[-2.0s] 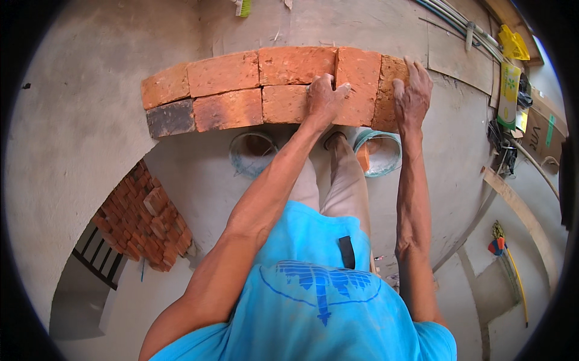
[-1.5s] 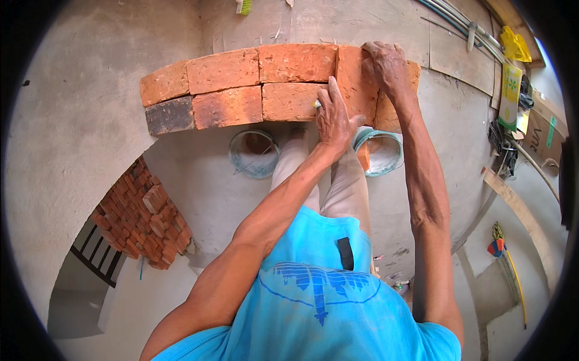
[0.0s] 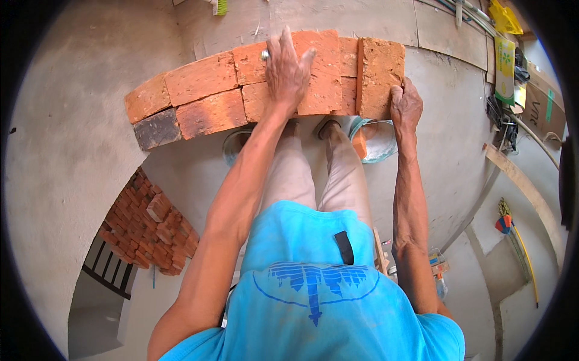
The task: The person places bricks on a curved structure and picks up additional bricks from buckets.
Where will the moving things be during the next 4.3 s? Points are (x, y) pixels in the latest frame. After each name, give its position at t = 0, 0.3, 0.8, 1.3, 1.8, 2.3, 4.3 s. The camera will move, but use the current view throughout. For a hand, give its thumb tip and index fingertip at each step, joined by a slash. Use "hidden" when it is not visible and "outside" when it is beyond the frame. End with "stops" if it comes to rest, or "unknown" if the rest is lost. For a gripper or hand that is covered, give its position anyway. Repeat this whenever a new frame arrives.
rough tan-brown brick: (381, 79) (379, 79) (353, 73) (357, 77) (365, 76) stops
left hand: (315, 53)/(288, 31) (316, 46)/(301, 28) (307, 50)/(293, 37) (314, 49)/(300, 36) (314, 45)/(298, 31) (312, 43)/(295, 27) (365, 82)/(350, 41)
right hand: (399, 87)/(401, 81) (398, 86)/(398, 85) (377, 78)/(379, 68) (380, 89)/(382, 76) (379, 120)/(384, 106) (371, 121)/(376, 108) (351, 137)/(361, 143)

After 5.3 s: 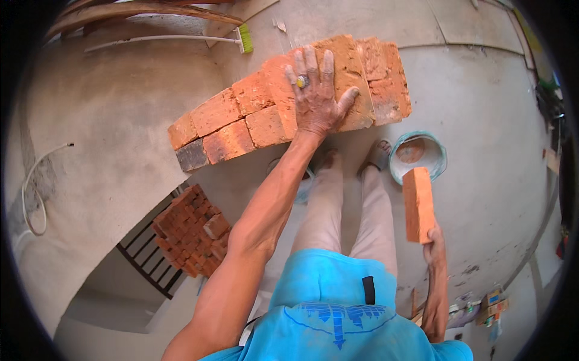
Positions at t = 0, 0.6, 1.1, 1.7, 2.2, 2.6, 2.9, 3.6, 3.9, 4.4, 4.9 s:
smooth salmon-red brick: (289, 93) (289, 93) (289, 93) (289, 93) (289, 93) (289, 93) (289, 93) (306, 99) stops
orange-red brick: (418, 205) (243, 167) (219, 154) (236, 117) (244, 113) (243, 111) (230, 114) (254, 111) stops
left hand: (355, 91)/(326, 53) (242, 168)/(261, 126) (241, 143)/(223, 129) (274, 110)/(229, 103) (282, 102)/(235, 98) (280, 97)/(233, 95) (269, 123)/(232, 121) (276, 135)/(295, 142) (274, 138)/(292, 145) (305, 137)/(323, 144) (328, 79)/(292, 46)
right hand: (432, 229)/(422, 207) (299, 207)/(306, 136) (318, 84)/(320, 46) (336, 66)/(337, 33) (336, 66)/(338, 33) (335, 66)/(337, 33) (338, 66)/(338, 35) (278, 73)/(270, 63) (288, 58)/(277, 46) (360, 59)/(379, 37) (357, 72)/(373, 44)

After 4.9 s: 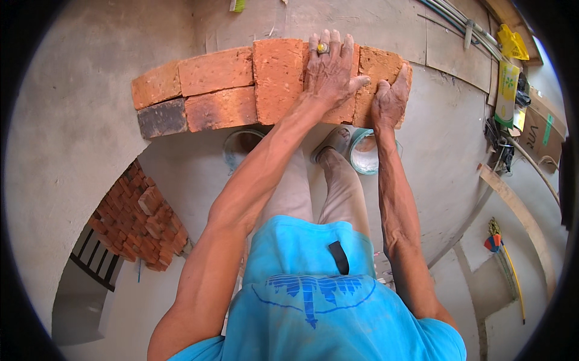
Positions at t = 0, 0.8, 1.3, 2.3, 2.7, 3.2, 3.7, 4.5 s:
rough tan-brown brick: (380, 88) (376, 88) (380, 89) (368, 77) stops
green bucket with wire handle: (244, 150) (244, 150) (244, 150) (244, 150) (244, 150) (250, 150) (250, 156) (239, 202)
left hand: (364, 79)/(349, 37) (355, 84)/(348, 42) (232, 154)/(223, 146) (258, 191)/(249, 184) (250, 177)/(237, 165) (243, 172)/(234, 159) (236, 179)/(229, 183) (223, 220)/(219, 227)
right hand: (385, 82)/(406, 66) (379, 81)/(402, 64) (387, 82)/(404, 64) (403, 108)/(419, 91) (393, 171)/(404, 165) (391, 159)/(399, 152) (362, 184)/(365, 176) (360, 206)/(360, 201)

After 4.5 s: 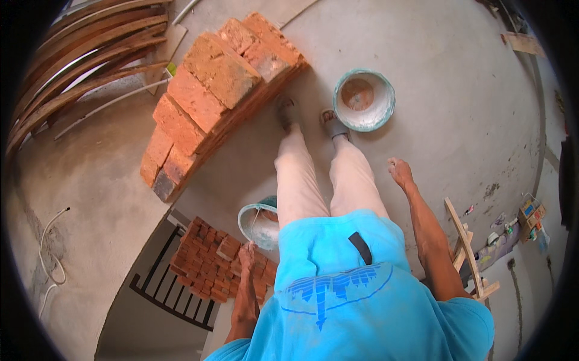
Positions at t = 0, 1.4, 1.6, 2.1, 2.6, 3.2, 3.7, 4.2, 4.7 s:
green bucket with wire handle: (262, 224) (228, 176) (223, 170) (216, 170) (226, 169) (228, 184) (246, 228) (266, 256) (265, 253)
left hand: (252, 244)/(254, 251) (226, 170)/(228, 178) (228, 164)/(230, 172) (225, 166)/(226, 173) (220, 175)/(222, 181) (226, 194)/(229, 196) (230, 241)/(237, 246) (246, 278)/(254, 283) (248, 284)/(255, 290)
right hand: (391, 169)/(389, 163) (346, 223)/(346, 222) (340, 225)/(340, 225) (344, 221)/(342, 222) (349, 217)/(348, 217) (367, 213)/(366, 213) (403, 152)/(402, 150) (387, 114)/(390, 97) (378, 93)/(377, 77)

